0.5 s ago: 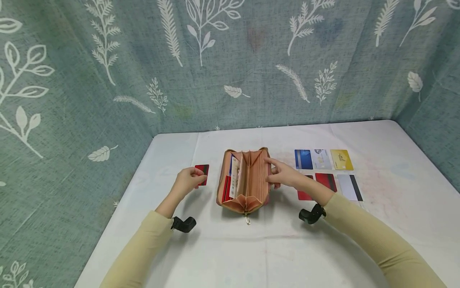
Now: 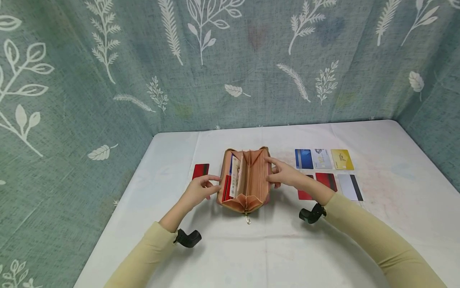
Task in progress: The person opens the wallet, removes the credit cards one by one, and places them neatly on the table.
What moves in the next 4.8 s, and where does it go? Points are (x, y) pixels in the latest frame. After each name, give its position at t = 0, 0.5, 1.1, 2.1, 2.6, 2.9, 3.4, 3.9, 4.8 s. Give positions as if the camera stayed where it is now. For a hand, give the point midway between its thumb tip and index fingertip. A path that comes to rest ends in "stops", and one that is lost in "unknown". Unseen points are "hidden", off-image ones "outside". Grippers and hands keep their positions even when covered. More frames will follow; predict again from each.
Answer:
left hand: (213, 183) (217, 189) (213, 190) (214, 190) (212, 188) (209, 185) (211, 187) (209, 196) (211, 192)

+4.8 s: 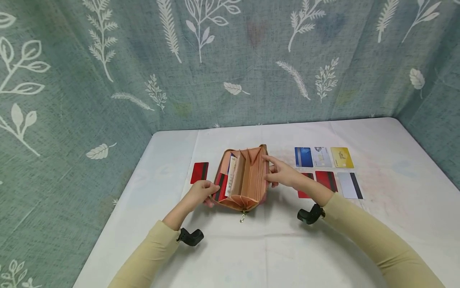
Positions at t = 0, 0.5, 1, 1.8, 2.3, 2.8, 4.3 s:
red card with black stripe: (221, 186) (219, 188) (219, 190) (218, 189) (201, 183) (183, 170) (179, 173)
left hand: (210, 191) (208, 201) (207, 205) (204, 194) (186, 190) (170, 175) (166, 178)

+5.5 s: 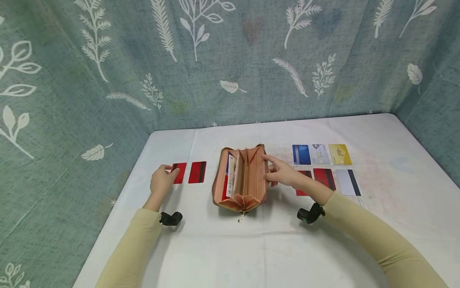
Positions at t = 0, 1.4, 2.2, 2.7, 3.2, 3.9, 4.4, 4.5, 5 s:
blue card: (228, 165) (228, 165) (225, 166) (225, 166) (225, 166) (225, 163) (221, 157) (219, 154) (209, 151)
left hand: (166, 169) (209, 165) (215, 173) (216, 174) (216, 173) (214, 170) (204, 162) (202, 160) (192, 158)

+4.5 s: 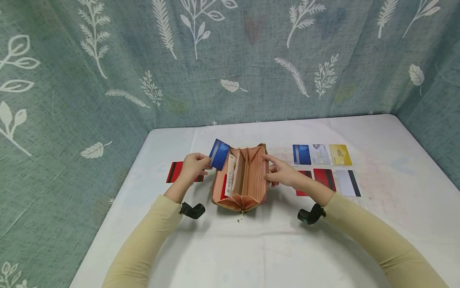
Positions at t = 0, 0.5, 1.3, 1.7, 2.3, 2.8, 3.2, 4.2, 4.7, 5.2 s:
blue card: (218, 154) (208, 151) (184, 180) (172, 193) (168, 198) (171, 197) (171, 198) stops
left hand: (201, 160) (191, 158) (167, 185) (155, 199) (150, 210) (154, 210) (155, 205) (192, 178) (213, 187) (214, 190)

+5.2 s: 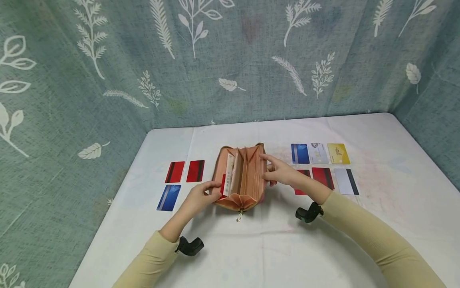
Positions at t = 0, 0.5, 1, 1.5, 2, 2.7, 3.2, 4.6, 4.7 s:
red card with black stripe: (223, 186) (221, 187) (223, 185) (222, 186) (219, 189) (218, 187) (216, 185) (196, 182) (195, 184)
left hand: (213, 189) (211, 188) (213, 189) (213, 189) (210, 195) (209, 192) (204, 189) (182, 186) (181, 188)

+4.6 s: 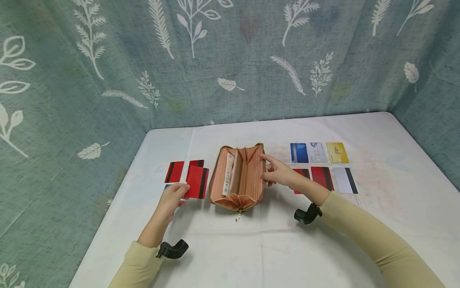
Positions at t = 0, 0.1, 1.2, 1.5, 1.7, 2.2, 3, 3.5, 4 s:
pink zip wallet: (238, 177) (238, 177) (237, 177) (238, 177) (238, 177) (238, 177) (247, 177) stops
red card with black stripe: (196, 182) (195, 185) (189, 197) stops
left hand: (182, 187) (180, 189) (174, 202) stops
right hand: (251, 165) (250, 165) (250, 165) (251, 165) (250, 165) (251, 165) (258, 159) stops

